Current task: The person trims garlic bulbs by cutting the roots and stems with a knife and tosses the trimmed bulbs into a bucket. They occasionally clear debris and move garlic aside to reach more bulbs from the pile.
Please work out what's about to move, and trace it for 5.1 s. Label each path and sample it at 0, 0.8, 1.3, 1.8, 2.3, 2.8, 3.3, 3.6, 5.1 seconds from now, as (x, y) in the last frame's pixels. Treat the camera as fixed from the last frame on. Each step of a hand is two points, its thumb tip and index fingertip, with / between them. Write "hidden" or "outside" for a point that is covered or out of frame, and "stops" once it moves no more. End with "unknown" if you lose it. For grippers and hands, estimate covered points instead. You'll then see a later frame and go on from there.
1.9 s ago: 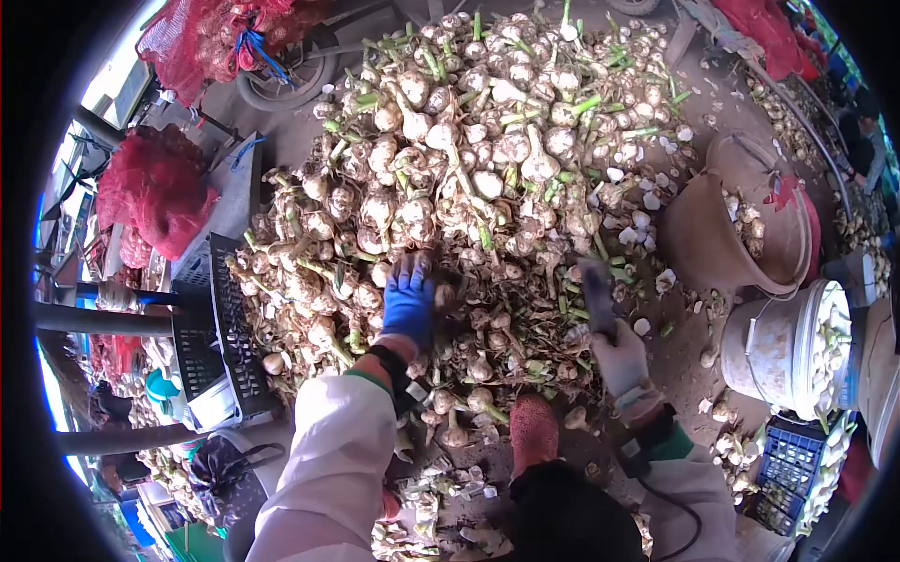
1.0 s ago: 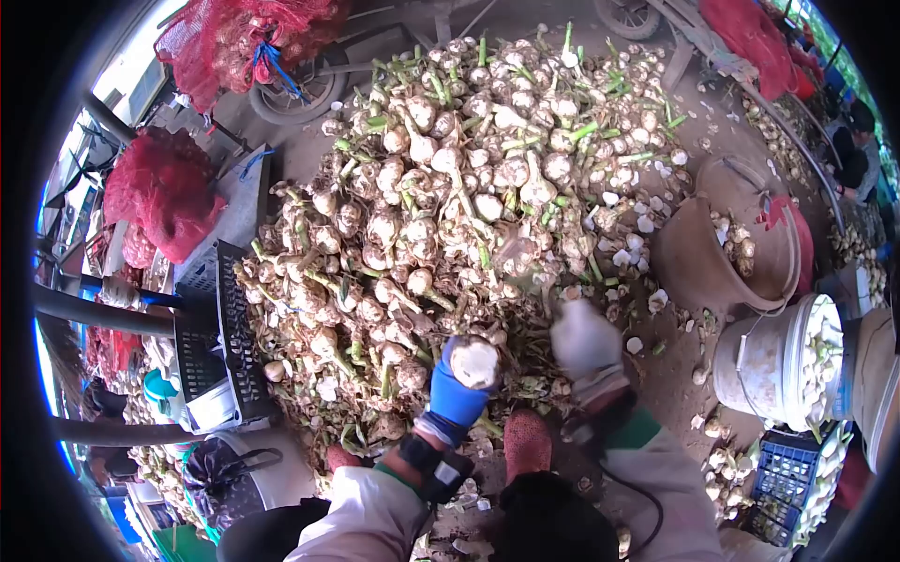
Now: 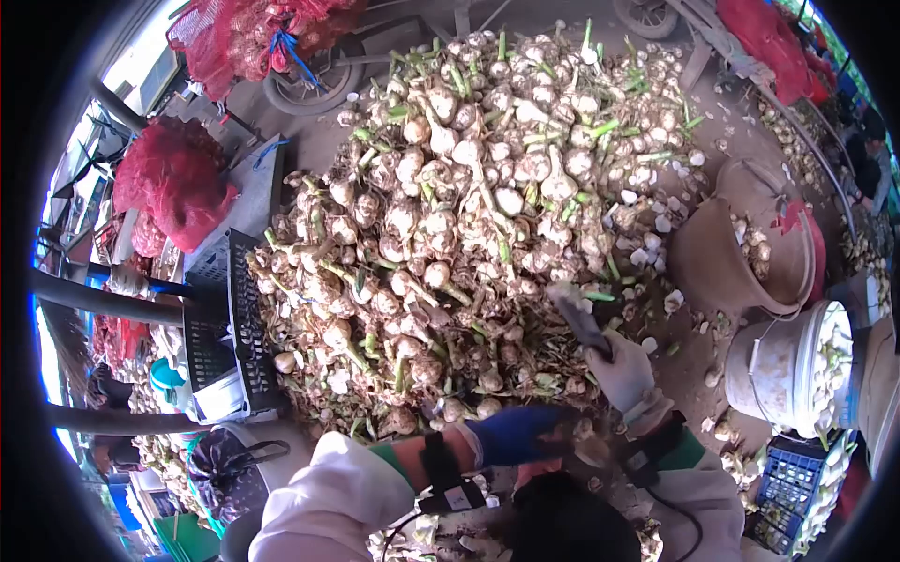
knife with a broad blade: (579, 322) (543, 316) (526, 326) (522, 354) (578, 333) (529, 304) (472, 388) (551, 321) (556, 325)
garlic bulb: hidden (483, 320) (529, 366) (499, 360) hidden hidden hidden hidden hidden
garlic bulb: hidden hidden hidden hidden (377, 289) (512, 360) (497, 345) (518, 349) hidden
left hand: (564, 452)/(573, 411) (507, 341)/(501, 323) (551, 386)/(543, 353) (509, 358)/(503, 341) (376, 307)/(390, 284) (532, 383)/(511, 337) (489, 373)/(488, 341) (537, 372)/(517, 332) (526, 366)/(521, 338)
right hand: (589, 350)/(592, 350) (560, 345)/(572, 346) (546, 343)/(553, 336) (557, 354)/(564, 349) (585, 358)/(591, 358) (533, 356)/(534, 345) (529, 373)/(534, 359) (554, 361)/(551, 359) (553, 360)/(557, 368)

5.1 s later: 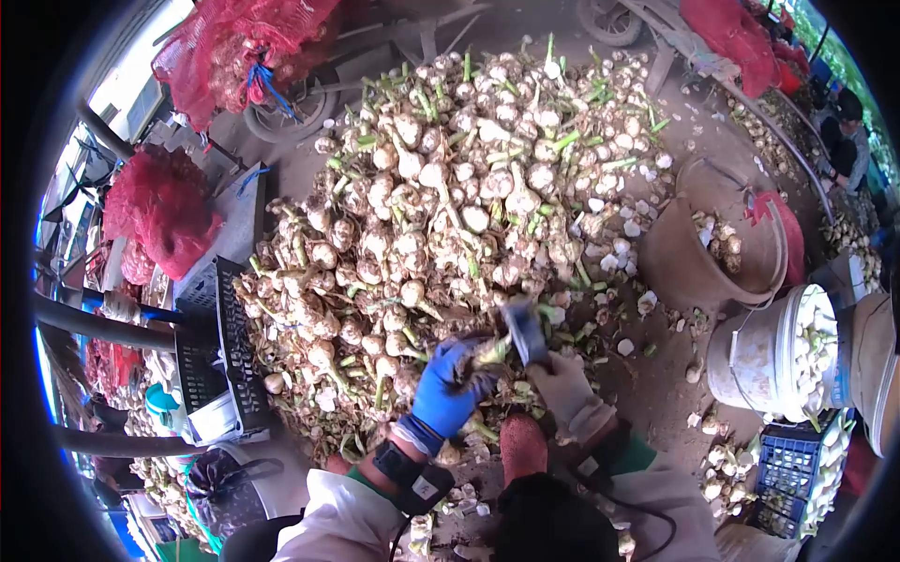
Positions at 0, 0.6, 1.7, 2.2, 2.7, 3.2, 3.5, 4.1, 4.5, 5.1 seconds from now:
knife with a broad blade: (525, 333) (546, 327) (498, 317) (435, 393) (539, 307) (603, 314) (517, 340) (448, 378) (527, 329) (561, 347)
garlic bulb: hidden hidden (496, 370) (473, 359) (477, 356) hidden hidden hidden hidden hidden
garlic bulb: hidden hidden (387, 364) (387, 364) (387, 364) (387, 364) (358, 361) (475, 355) (496, 352) (511, 359)
left hand: (494, 372)/(487, 346) (505, 376)/(494, 360) (490, 381)/(486, 354) (485, 364)/(484, 345) (498, 371)/(474, 337) (497, 406)/(484, 372) (392, 385)/(371, 354) (486, 369)/(476, 343) (518, 377)/(489, 334) (525, 390)/(517, 360)
right hand: (524, 367)/(529, 374) (561, 328)/(569, 325) (509, 352)/(507, 352) (496, 389)/(495, 378) (530, 350)/(522, 348) (597, 352)/(595, 350) (528, 369)/(530, 362) (501, 385)/(506, 373) (536, 362)/(533, 363) (572, 376)/(571, 372)

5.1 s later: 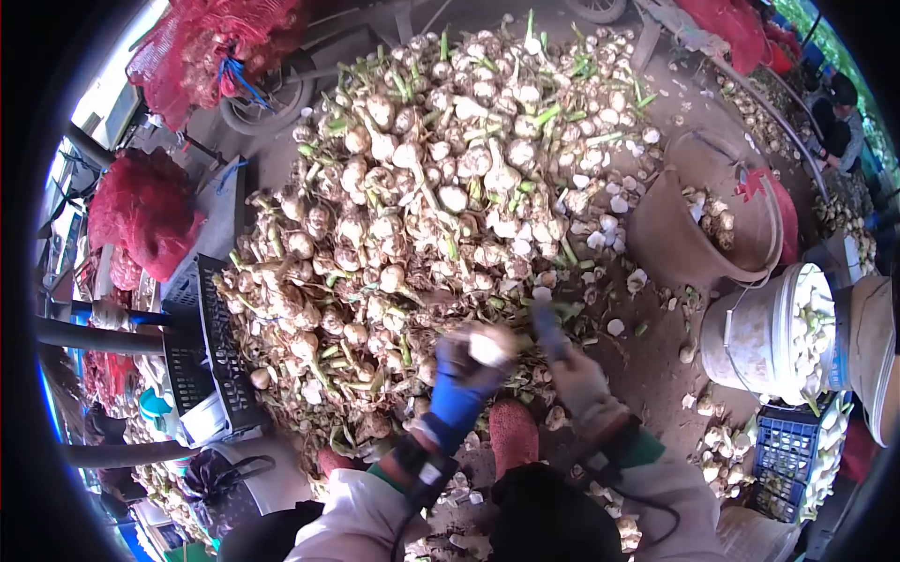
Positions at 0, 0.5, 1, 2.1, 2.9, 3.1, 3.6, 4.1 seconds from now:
knife with a broad blade: (547, 329) (568, 326) (604, 343) (508, 303) (572, 304) (595, 321) (495, 292) (515, 284)
garlic bulb: hidden hidden hidden (508, 348) (546, 422) hidden hidden hidden
garlic bulb: hidden hidden hidden hidden hidden (373, 207) (474, 338) (455, 340)
left hand: (508, 376)/(499, 345) (479, 353)/(478, 339) (545, 383)/(542, 357) (501, 366)/(501, 343) (508, 399)/(502, 363) (388, 242)/(387, 202) (501, 359)/(481, 323) (481, 345)/(469, 317)
right hand: (559, 359)/(558, 355) (576, 355)/(574, 351) (595, 370)/(591, 367) (506, 346)/(510, 338) (577, 344)/(577, 337) (592, 358)/(591, 352) (517, 321)/(521, 312) (535, 309)/(540, 308)

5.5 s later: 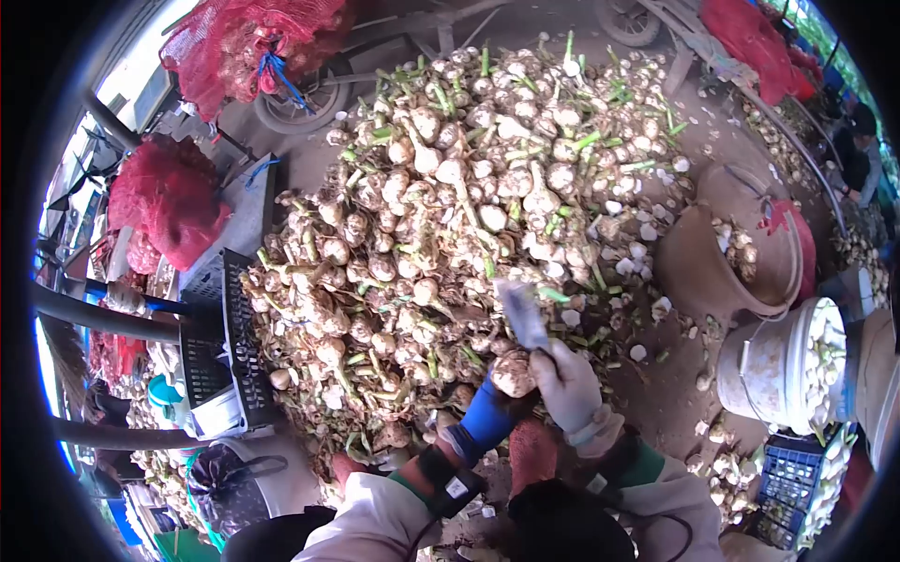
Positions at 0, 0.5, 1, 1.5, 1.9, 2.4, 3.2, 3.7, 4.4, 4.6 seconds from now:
knife with a broad blade: (523, 315) (565, 298) (469, 386) (554, 299) (598, 327) (512, 342) (504, 340) (448, 404) (523, 333) (599, 327)
garlic bulb: (513, 372) (488, 364) (487, 363) (505, 377) (574, 438) hidden hidden hidden hidden hidden
garlic bulb: hidden hidden hidden hidden hidden (402, 364) (474, 366) (477, 373) (468, 362) (557, 445)
left hand: (540, 396)/(530, 354) (503, 368)/(502, 348) (501, 381)/(499, 361) (525, 393)/(499, 357) (542, 433)/(536, 393) (406, 376)/(392, 351) (487, 371)/(487, 358) (479, 371)/(487, 367) (472, 375)/(461, 351) (520, 435)/(518, 404)
right hand: (536, 357)/(533, 349) (567, 344)/(567, 337) (535, 373)/(536, 366) (545, 348)/(543, 338) (592, 368)/(592, 363) (520, 377)/(518, 370) (542, 355)/(544, 348) (513, 391)/(514, 379) (541, 361)/(543, 344) (596, 366)/(597, 356)

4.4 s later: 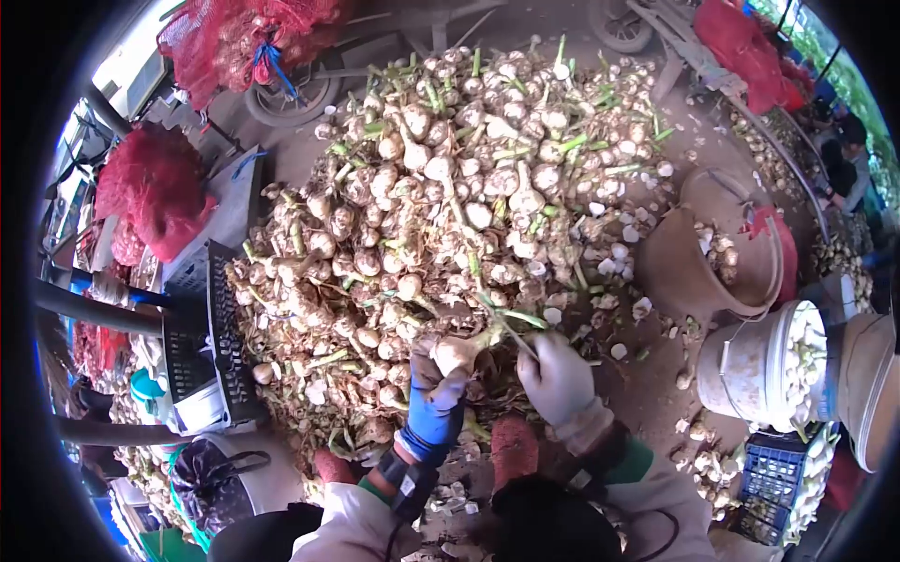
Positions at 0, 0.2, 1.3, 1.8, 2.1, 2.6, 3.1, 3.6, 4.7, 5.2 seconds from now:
knife with a broad blade: (508, 327) (582, 324) (512, 313) (433, 378) (551, 314) (563, 338) (496, 346) (480, 341) (566, 332) (484, 330)
garlic bulb: (454, 355) (540, 439) hidden hidden hidden hidden hidden hidden hidden hidden
garlic bulb: hidden hidden (504, 360) (464, 355) (466, 372) hidden hidden hidden hidden hidden
garlic bulb: hidden hidden hidden hidden hidden (401, 306) (490, 373) (462, 359) hidden hidden
garlic bulb: hidden hidden hidden hidden hidden hidden hidden hidden (292, 255) (471, 359)
left hand: (458, 368)/(447, 344) (504, 429)/(502, 399) (494, 407)/(495, 365) (474, 374)/(472, 354) (488, 380)/(475, 353) (409, 317)/(415, 310) (514, 392)/(500, 362) (485, 375)/(472, 350) (320, 269)/(307, 240) (491, 376)/(477, 350)
right hand: (525, 356)/(528, 339) (578, 362)/(579, 352) (510, 353)/(497, 343) (492, 386)/(497, 370) (548, 347)/(556, 345) (565, 368)/(567, 362) (516, 358)/(518, 349) (524, 349)/(527, 344) (566, 363)/(561, 359) (510, 355)/(513, 343)

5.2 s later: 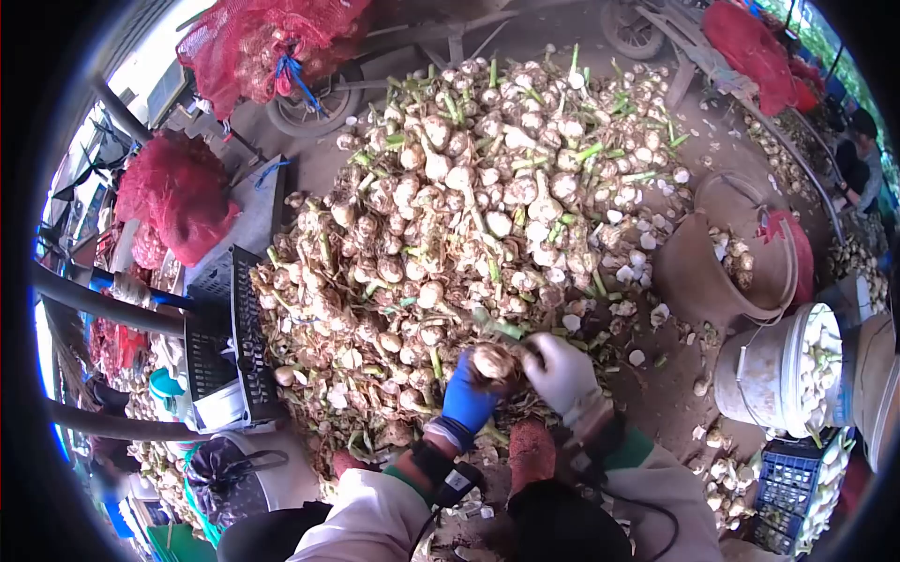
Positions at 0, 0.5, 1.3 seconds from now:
knife with a broad blade: (503, 334) (528, 323) (667, 365)
left hand: (510, 380)/(496, 354) (492, 375)/(482, 346) (586, 420)/(601, 402)
right hand: (528, 358)/(531, 347) (545, 343)/(546, 333) (648, 398)/(642, 394)

